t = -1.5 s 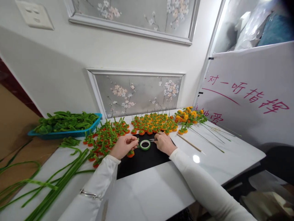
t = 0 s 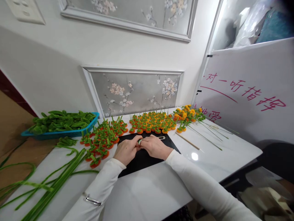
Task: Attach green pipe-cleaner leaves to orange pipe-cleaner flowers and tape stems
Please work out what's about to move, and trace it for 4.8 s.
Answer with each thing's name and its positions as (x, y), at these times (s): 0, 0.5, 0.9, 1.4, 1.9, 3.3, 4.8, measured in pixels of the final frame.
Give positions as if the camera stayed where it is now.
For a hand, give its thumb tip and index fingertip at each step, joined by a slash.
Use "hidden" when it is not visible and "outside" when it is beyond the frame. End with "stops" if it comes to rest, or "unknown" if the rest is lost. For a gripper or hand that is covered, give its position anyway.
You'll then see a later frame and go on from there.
orange pipe-cleaner flower: hidden hidden hidden hidden hidden (131, 157) (138, 161)
left hand: (139, 147)/(144, 139) (139, 147)/(145, 135) (136, 148)/(144, 137) (138, 147)/(141, 147) (138, 143)/(140, 141) (142, 144)/(141, 140) (147, 151)/(145, 152)
right hand: (143, 146)/(143, 148) (145, 146)/(145, 147) (142, 147)/(144, 148) (144, 145)/(144, 147) (147, 139)/(146, 142) (146, 142)/(142, 141) (144, 143)/(146, 149)

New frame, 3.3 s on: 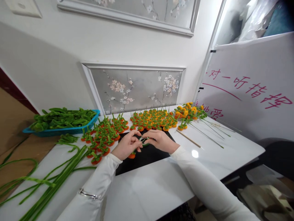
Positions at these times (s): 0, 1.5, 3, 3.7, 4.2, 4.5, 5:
small metal thread snips: (161, 136) (161, 136) (161, 136) (161, 136) (155, 138) (174, 144) (177, 145)
roll of green floral tape: (144, 141) (142, 141) (142, 141) (141, 144) (149, 152) stops
orange pipe-cleaner flower: (132, 155) (137, 158) (144, 133) stops
left hand: (143, 141)/(141, 137) (147, 149)/(146, 149) (134, 140)/(136, 139) (124, 136)/(130, 139) (127, 136)/(131, 140) (129, 138)/(133, 142) (129, 139)/(132, 145)
right hand: (146, 140)/(142, 138) (145, 140)/(147, 146) (144, 125)/(145, 123) (140, 146)/(140, 143) (159, 138)/(157, 138) (178, 146)/(180, 149) (120, 133)/(115, 131)

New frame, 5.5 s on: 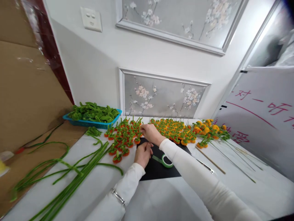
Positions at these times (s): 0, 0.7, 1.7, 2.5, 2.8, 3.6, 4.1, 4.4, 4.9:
orange pipe-cleaner flower: (137, 140) (152, 145) (158, 150) (160, 153) (160, 153) (161, 154) (161, 158) (162, 153) (162, 154)
left hand: (151, 143)/(153, 148) (157, 139)/(153, 139) (161, 152)/(158, 148) (162, 150)/(160, 149) (163, 149)/(161, 150) (164, 152)/(163, 152) (164, 155)/(164, 154) (166, 151)/(164, 147) (164, 151)/(163, 152)
right hand: (142, 130)/(141, 132) (166, 142)/(164, 140) (163, 146)/(162, 149) (161, 149)/(163, 151) (161, 149)/(164, 152) (162, 150)/(160, 142) (161, 153)/(162, 156) (164, 148)/(166, 152) (164, 152)/(163, 153)

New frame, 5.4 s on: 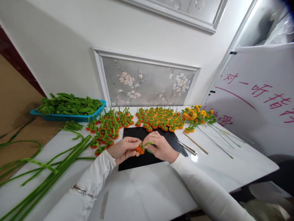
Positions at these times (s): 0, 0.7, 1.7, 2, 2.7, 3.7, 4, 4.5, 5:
orange pipe-cleaner flower: (141, 149) (141, 144) (142, 141) (142, 142) (140, 147) (141, 150) (141, 145) (142, 142) (141, 141)
left hand: (143, 142)/(144, 146) (143, 135)/(144, 139) (148, 145)/(146, 139) (147, 143)/(144, 141) (146, 148)/(143, 146) (145, 150)/(145, 148) (147, 149)/(145, 141) (147, 145)/(146, 142) (145, 143)/(144, 141)
right hand: (145, 145)/(144, 148) (145, 142)/(145, 143) (146, 140)/(145, 142) (145, 140)/(144, 143) (145, 145)/(145, 142) (146, 146)/(145, 149) (147, 144)/(145, 145) (147, 144)/(144, 139) (147, 142)/(145, 138)

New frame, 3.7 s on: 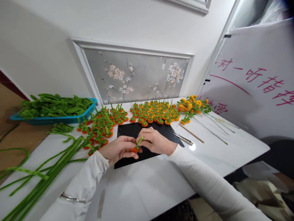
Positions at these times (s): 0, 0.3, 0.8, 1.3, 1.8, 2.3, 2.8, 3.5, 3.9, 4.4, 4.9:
orange pipe-cleaner flower: (135, 148) (134, 142) (135, 140) (134, 138) (136, 140) (138, 149) (136, 138) (137, 137) (137, 141) (136, 140) (136, 147)
left hand: (139, 147)/(139, 145) (140, 146)/(139, 138) (140, 142)/(140, 139) (138, 140)/(138, 138) (141, 141)/(140, 138) (139, 146)/(140, 145) (141, 142)/(137, 134) (142, 139)/(140, 133) (139, 133)/(138, 135) (142, 142)/(142, 140) (139, 144)/(140, 143)
right hand: (140, 143)/(139, 146) (141, 140)/(138, 142) (141, 140)/(137, 136) (140, 139)/(138, 135) (141, 138)/(139, 135) (141, 142)/(138, 145) (142, 138)/(140, 138) (141, 139)/(140, 141) (142, 137)/(140, 139) (142, 139)/(142, 140) (140, 142)/(139, 143)

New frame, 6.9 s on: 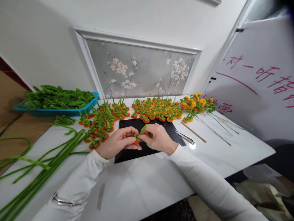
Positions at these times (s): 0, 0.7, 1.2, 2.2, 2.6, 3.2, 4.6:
orange pipe-cleaner flower: (136, 141) (137, 144) (136, 147) (136, 146) (138, 144) (136, 148) (133, 156)
left hand: (140, 138)/(139, 137) (141, 141)/(138, 140) (139, 143)/(141, 144) (141, 141)/(141, 142) (144, 140)/(140, 135) (141, 145)/(140, 138) (139, 153)/(143, 140)
right hand: (139, 137)/(145, 138) (142, 138)/(140, 135) (140, 141)/(139, 143) (140, 137)/(140, 140) (141, 137)/(145, 140) (140, 141)/(142, 141) (138, 144)/(139, 148)

